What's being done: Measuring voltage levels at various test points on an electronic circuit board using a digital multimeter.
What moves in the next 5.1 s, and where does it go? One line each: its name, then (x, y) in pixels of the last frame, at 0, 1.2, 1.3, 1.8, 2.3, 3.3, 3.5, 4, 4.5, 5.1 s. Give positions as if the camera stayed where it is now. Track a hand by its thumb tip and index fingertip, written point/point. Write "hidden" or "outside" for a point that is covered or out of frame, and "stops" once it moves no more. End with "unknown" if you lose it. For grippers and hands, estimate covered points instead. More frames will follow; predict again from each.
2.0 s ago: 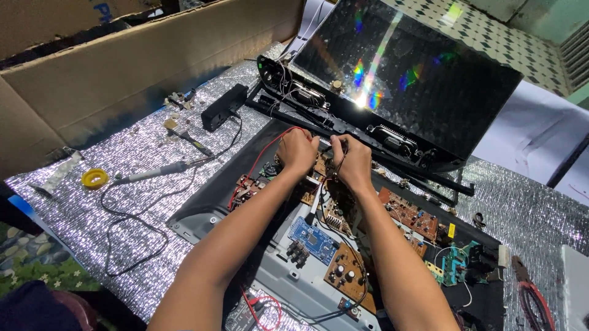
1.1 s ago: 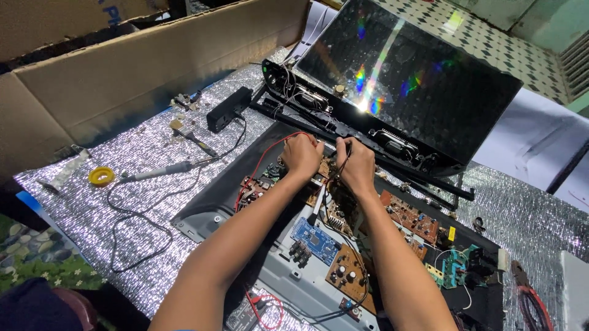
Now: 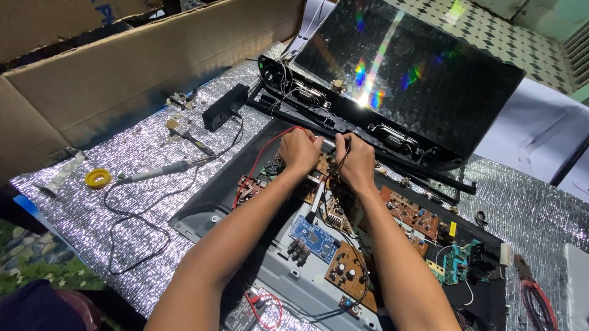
red multimeter probe: (312, 137) (315, 140) (315, 139) (315, 140) (317, 139) (321, 143) stops
left hand: (320, 142)/(317, 145) (324, 144)/(320, 148) (324, 144)/(320, 148) (323, 145)/(320, 149) (325, 144)/(322, 147) (330, 148)/(327, 152) stops

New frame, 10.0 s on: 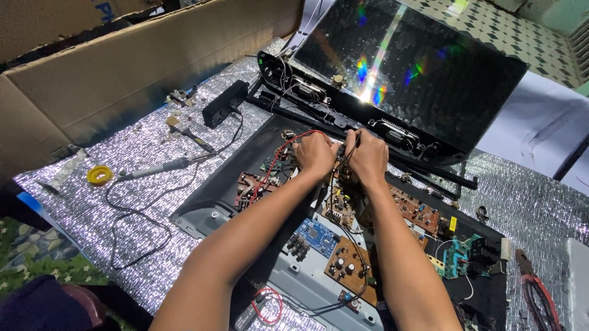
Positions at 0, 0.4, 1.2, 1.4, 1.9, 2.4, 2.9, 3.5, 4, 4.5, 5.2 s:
red multimeter probe: (328, 140) (327, 139) (323, 139) (323, 139) (321, 139) (322, 139) (321, 138) (312, 136) stops
left hand: (338, 144)/(335, 148) (335, 144)/(331, 146) (332, 143)/(329, 147) (332, 142)/(329, 147) (331, 143)/(328, 148) (332, 144)/(328, 148) (330, 142)/(327, 148) (324, 141)/(320, 147) stops
right hand: (350, 131)/(351, 141) (351, 131)/(351, 141) (346, 134)/(347, 145) (345, 133)/(346, 145) (346, 133)/(346, 147) (345, 133)/(347, 147) (345, 129)/(344, 142) (340, 131)/(339, 142) stops

